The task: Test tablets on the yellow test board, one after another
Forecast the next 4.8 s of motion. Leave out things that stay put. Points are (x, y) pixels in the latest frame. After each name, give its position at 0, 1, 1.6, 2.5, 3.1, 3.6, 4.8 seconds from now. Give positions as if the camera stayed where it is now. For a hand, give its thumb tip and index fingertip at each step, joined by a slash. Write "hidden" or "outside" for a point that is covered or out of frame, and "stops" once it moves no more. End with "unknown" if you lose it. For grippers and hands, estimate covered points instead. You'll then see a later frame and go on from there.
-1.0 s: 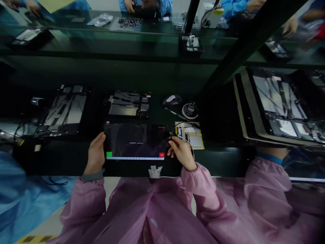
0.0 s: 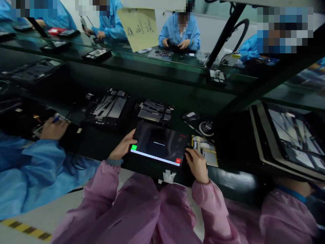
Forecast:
black tablet: (158, 148) (159, 149) (159, 147) (157, 158) (153, 161) (149, 164) (153, 150)
white cable: (204, 174) (198, 185) (195, 186) stops
left hand: (139, 139)/(139, 131) (136, 130)/(139, 127) stops
right hand: (187, 153)/(184, 149) (203, 155)/(202, 153) (163, 167)/(162, 156) (190, 143)/(191, 136) unknown

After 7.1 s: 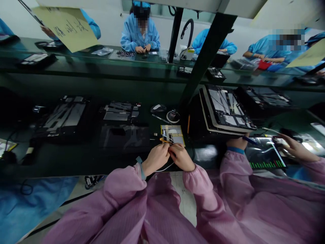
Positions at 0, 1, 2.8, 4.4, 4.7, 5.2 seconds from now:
black tablet: (124, 142) (124, 142) (116, 134) (97, 84) stops
black tablet: (121, 111) (121, 111) (121, 111) (125, 110) (124, 134) (123, 142)
left hand: (166, 151)/(169, 151) (158, 134)/(158, 134) (78, 144)/(80, 139) (105, 115)/(106, 110) (106, 142)/(102, 135) (115, 143)/(117, 141)
right hand: (169, 150)/(167, 153) (165, 136)/(165, 132) (150, 133)/(146, 130) (141, 104)/(144, 100) (141, 135)/(141, 126) (134, 144)/(132, 136)

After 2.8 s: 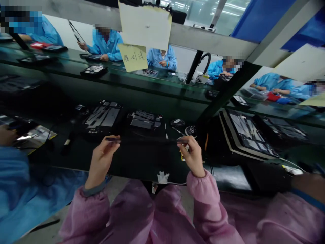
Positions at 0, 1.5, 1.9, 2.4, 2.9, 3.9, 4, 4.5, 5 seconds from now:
black tablet: (148, 142) (135, 96) stops
black tablet: (145, 121) (148, 120) (146, 142) (146, 150) (145, 148) (159, 145) (147, 147) (139, 156) (148, 158)
left hand: (119, 146)/(121, 142) (130, 122)/(132, 118) (131, 148)/(128, 140) (140, 150)/(141, 148) (123, 138)/(127, 137) (132, 137)/(135, 135) (126, 137)/(128, 134) (120, 154)/(119, 147) (130, 170)/(130, 157)
right hand: (178, 146)/(176, 142) (164, 118)/(166, 114) (162, 146)/(162, 137) (158, 154)/(156, 146) (132, 148)/(134, 140) unknown

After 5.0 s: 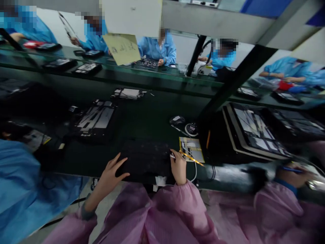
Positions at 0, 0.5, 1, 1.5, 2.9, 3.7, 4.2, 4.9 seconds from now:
black tablet: (145, 160) (149, 156) (148, 148) stops
orange ribbon cable: (193, 159) (195, 158) (195, 154) (189, 152) stops
left hand: (128, 172)/(128, 158) (159, 153)/(162, 148) (181, 145)/(184, 143) (184, 149)/(186, 148) (180, 149)/(179, 151) stops
right hand: (173, 155)/(170, 150) (185, 154)/(184, 153) (197, 156)/(192, 154) (188, 150)/(185, 148) (187, 153)/(182, 149) stops

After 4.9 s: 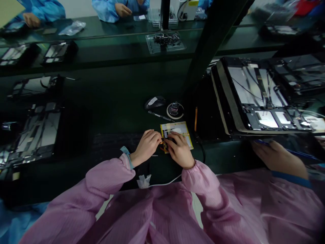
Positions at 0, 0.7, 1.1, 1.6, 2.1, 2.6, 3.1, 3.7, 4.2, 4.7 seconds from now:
orange ribbon cable: (165, 146) (177, 153) (178, 153) (156, 157) (152, 156) (155, 148) stops
left hand: (161, 140)/(161, 143) (163, 160)/(163, 155) (174, 176)/(176, 175) (151, 169)/(156, 169) (143, 165)/(144, 166) (149, 161)/(151, 162) stops
right hand: (169, 144)/(163, 141) (197, 153)/(189, 147) (191, 161)/(186, 158) (167, 163)/(163, 162) (148, 161)/(149, 161) (152, 161)/(150, 159) (154, 160)/(152, 161) stops

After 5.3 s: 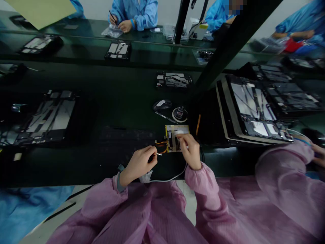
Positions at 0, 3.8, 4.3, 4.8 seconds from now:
black tablet: (126, 144) (134, 140) (114, 156) (126, 148)
orange ribbon cable: (164, 151) (170, 150) stops
left hand: (154, 155)/(155, 158) (101, 136)/(104, 132) unknown
right hand: (180, 139)/(174, 136) (197, 141)/(192, 137) (147, 178)/(139, 171) (135, 177)/(128, 168)

